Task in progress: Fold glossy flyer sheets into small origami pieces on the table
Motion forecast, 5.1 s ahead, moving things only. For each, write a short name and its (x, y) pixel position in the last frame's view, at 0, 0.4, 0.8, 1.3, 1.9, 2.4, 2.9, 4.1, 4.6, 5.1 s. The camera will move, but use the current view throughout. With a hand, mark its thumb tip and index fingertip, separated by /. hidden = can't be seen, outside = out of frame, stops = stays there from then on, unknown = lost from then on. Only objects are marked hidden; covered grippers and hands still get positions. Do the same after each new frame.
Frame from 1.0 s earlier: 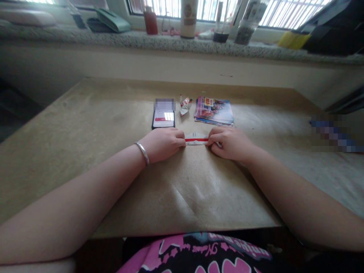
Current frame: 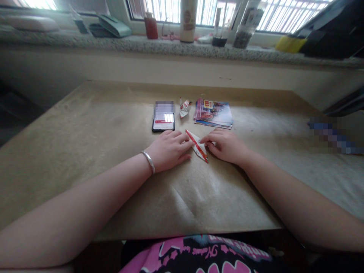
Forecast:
left hand: (191, 157)/(194, 145) (192, 154)/(194, 145) (192, 158)/(195, 145) (186, 149)/(195, 145) (191, 149)/(189, 149) (190, 148)/(189, 150) (189, 148)/(188, 149) stops
right hand: (209, 145)/(201, 145) (203, 149)/(199, 145) (200, 151)/(197, 147) (201, 149)/(197, 148) (197, 151)/(196, 150) (198, 147)/(197, 149) stops

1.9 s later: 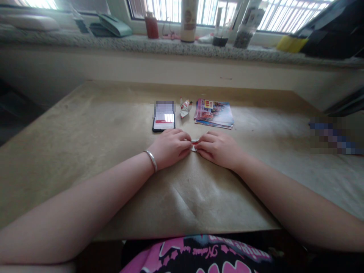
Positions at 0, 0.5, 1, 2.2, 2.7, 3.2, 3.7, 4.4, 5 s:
left hand: (192, 149)/(190, 149) (191, 148)/(189, 150) (189, 148)/(189, 149) (188, 151)/(192, 147) (187, 151)/(191, 148) (189, 150)/(192, 148) (190, 152)/(193, 148) (186, 152)/(192, 149) (183, 151)/(189, 150)
right hand: (198, 151)/(197, 150) (199, 147)/(198, 149) (198, 147)/(197, 149) (200, 147)/(199, 148) (200, 147)/(197, 148) (200, 147)/(198, 149) (200, 147)/(198, 148) (203, 148)/(199, 150) (208, 148)/(203, 151)

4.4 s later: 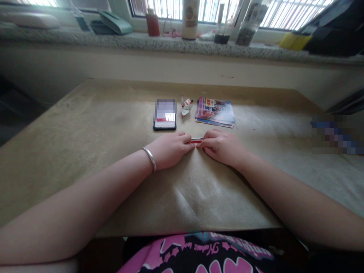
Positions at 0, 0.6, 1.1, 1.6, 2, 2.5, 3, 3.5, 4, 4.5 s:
left hand: (187, 150)/(193, 147) (184, 149)/(190, 148) (180, 147)/(185, 150) (183, 147)/(191, 145) (188, 150)/(196, 147) (190, 147)/(194, 146) (191, 147)/(191, 147) (190, 146)/(191, 147) (192, 141)/(191, 143) (192, 138)/(190, 141)
right hand: (204, 147)/(200, 148) (210, 147)/(205, 149) (212, 147)/(207, 149) (213, 147)/(209, 149) (203, 148)/(198, 146) (201, 145)/(200, 146) (201, 144)/(199, 146) (202, 144)/(200, 146) (200, 140)/(198, 141) (199, 138)/(197, 141)

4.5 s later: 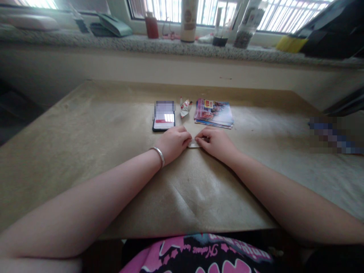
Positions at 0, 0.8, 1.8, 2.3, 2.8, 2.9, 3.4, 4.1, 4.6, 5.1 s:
left hand: (191, 139)/(189, 142) (191, 142)/(190, 142) (190, 144)/(186, 146) (189, 144)/(186, 146) (189, 145)/(186, 147) (190, 144)/(187, 147) (185, 145)/(182, 147) (186, 146)/(189, 145) (189, 150)/(188, 147) (186, 144)/(189, 143)
right hand: (198, 139)/(196, 142) (197, 143)/(197, 141) (201, 145)/(200, 145) (209, 145)/(209, 146) (207, 145)/(205, 143) (202, 146)/(200, 142) (201, 143)/(201, 145) (201, 143)/(200, 145) (200, 143)/(201, 142) (200, 142)/(198, 143)

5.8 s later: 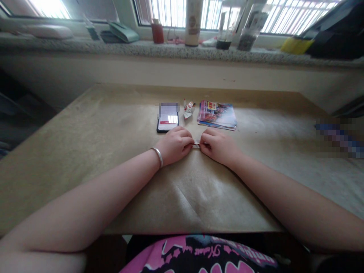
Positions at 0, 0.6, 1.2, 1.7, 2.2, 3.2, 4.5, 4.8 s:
left hand: (192, 144)/(193, 145) (192, 145)/(192, 146) (192, 148)/(193, 148) (194, 152)/(196, 153) (193, 152)/(198, 146) (193, 151)/(195, 146) (190, 149)/(191, 149) (192, 152)/(192, 149)

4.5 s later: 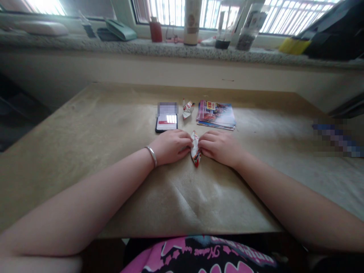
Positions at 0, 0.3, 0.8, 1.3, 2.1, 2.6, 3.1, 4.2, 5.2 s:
right hand: (200, 149)/(200, 150) (203, 148)/(202, 151) (205, 149)/(200, 149) (202, 148)/(200, 148) (200, 148)/(202, 148) (201, 148)/(202, 150) (200, 143)/(203, 146) (199, 142)/(202, 143) (199, 144)/(197, 144)

